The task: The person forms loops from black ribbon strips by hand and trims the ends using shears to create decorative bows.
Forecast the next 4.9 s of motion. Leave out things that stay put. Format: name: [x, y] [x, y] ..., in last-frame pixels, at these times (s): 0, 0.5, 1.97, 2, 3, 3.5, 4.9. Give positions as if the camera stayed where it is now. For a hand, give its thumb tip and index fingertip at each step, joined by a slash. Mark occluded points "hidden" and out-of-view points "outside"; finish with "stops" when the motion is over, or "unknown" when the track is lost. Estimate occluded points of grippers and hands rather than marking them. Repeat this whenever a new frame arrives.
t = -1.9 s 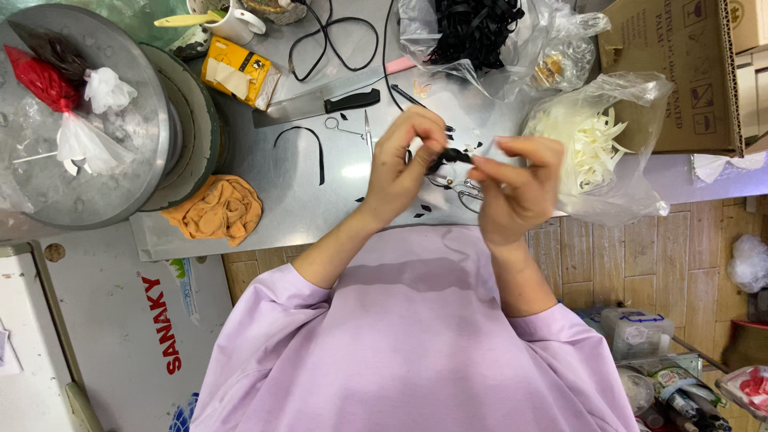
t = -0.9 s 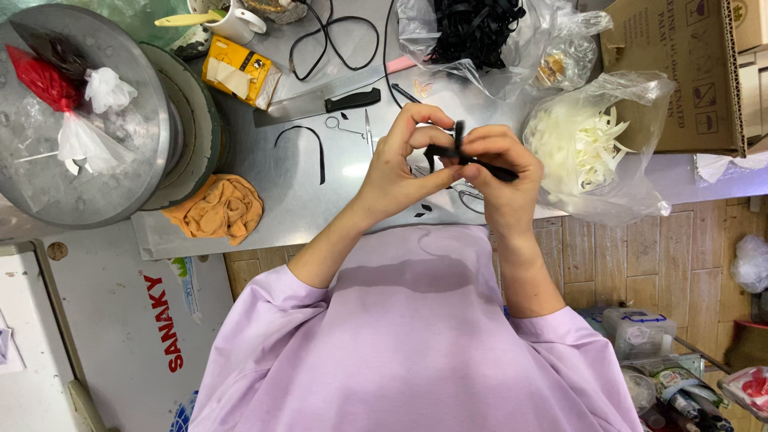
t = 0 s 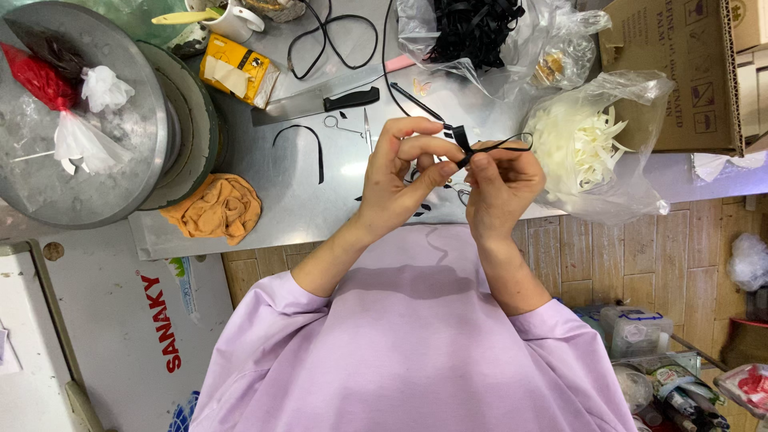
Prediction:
black ribbon strip tied into a bow: [470, 149] [478, 166] [463, 168] [466, 166] [467, 169] [469, 170] [471, 156]
left hand: [451, 167]/[435, 129] [451, 155]/[460, 130] [452, 154]/[460, 148] [452, 154]/[460, 146] [447, 163]/[441, 156] [447, 175]/[440, 134] [448, 158]/[467, 137]
right hand: [480, 153]/[487, 157] [490, 168]/[495, 169] [480, 161]/[480, 156] [483, 159]/[482, 153] [481, 155]/[487, 146] [481, 154]/[509, 162] [481, 143]/[502, 145]

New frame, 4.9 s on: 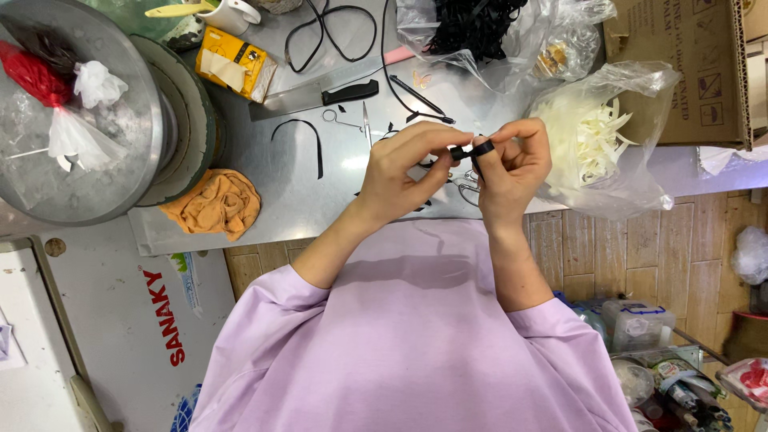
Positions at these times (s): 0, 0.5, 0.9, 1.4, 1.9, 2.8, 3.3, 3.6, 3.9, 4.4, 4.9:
black ribbon strip tied into a bow: [470, 151] [470, 152] [468, 150] [464, 147] [461, 150] [463, 149] [455, 170] [464, 136] [463, 131] [460, 136] [471, 150]
left hand: [446, 154]/[466, 132] [451, 150]/[457, 140] [443, 141]/[432, 137] [444, 138]/[431, 153] [440, 146]/[427, 160] [449, 155]/[433, 128] [447, 164]/[443, 130] [457, 163]/[436, 135] [451, 148]/[452, 138] [450, 144]/[454, 150] [452, 143]/[450, 118]
right hand: [481, 137]/[502, 139] [480, 138]/[503, 142] [486, 148]/[510, 165] [482, 148]/[503, 185] [478, 147]/[501, 177] [474, 138]/[497, 152] [470, 176]/[472, 164] [466, 155]/[469, 156] [463, 147]/[469, 153] [458, 155]/[468, 152] [476, 162]/[484, 154]

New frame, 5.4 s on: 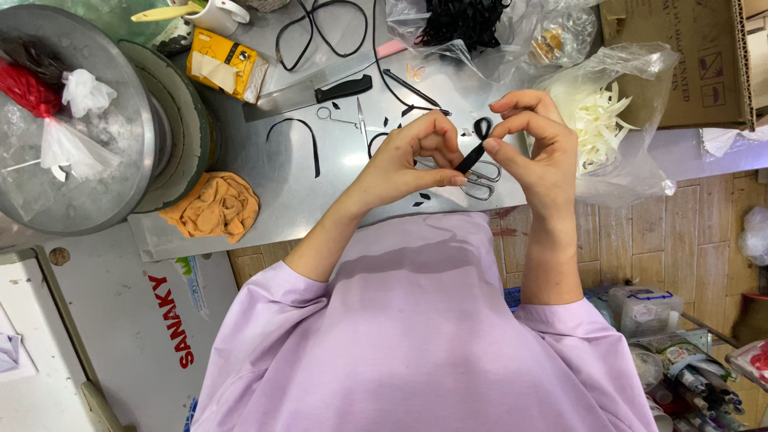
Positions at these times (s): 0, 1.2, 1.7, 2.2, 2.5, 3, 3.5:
black ribbon strip tied into a bow: [478, 142] [436, 108] [450, 129] [431, 122] [466, 83] hidden hidden
large silver metal shears: [466, 178] [471, 203] [457, 202] [470, 190] [468, 177] [478, 162] [481, 158]
left hand: [461, 180]/[450, 150] [430, 165]/[442, 118] [432, 183]/[451, 142] [427, 165]/[435, 133] [454, 103]/[465, 92] [403, 114]/[399, 110] [378, 155]/[358, 145]
right hand: [489, 146]/[494, 135] [471, 233]/[458, 202] [455, 234]/[448, 209] [459, 216]/[463, 187] [474, 199]/[483, 176] [489, 182]/[493, 159] [400, 149]/[415, 127]

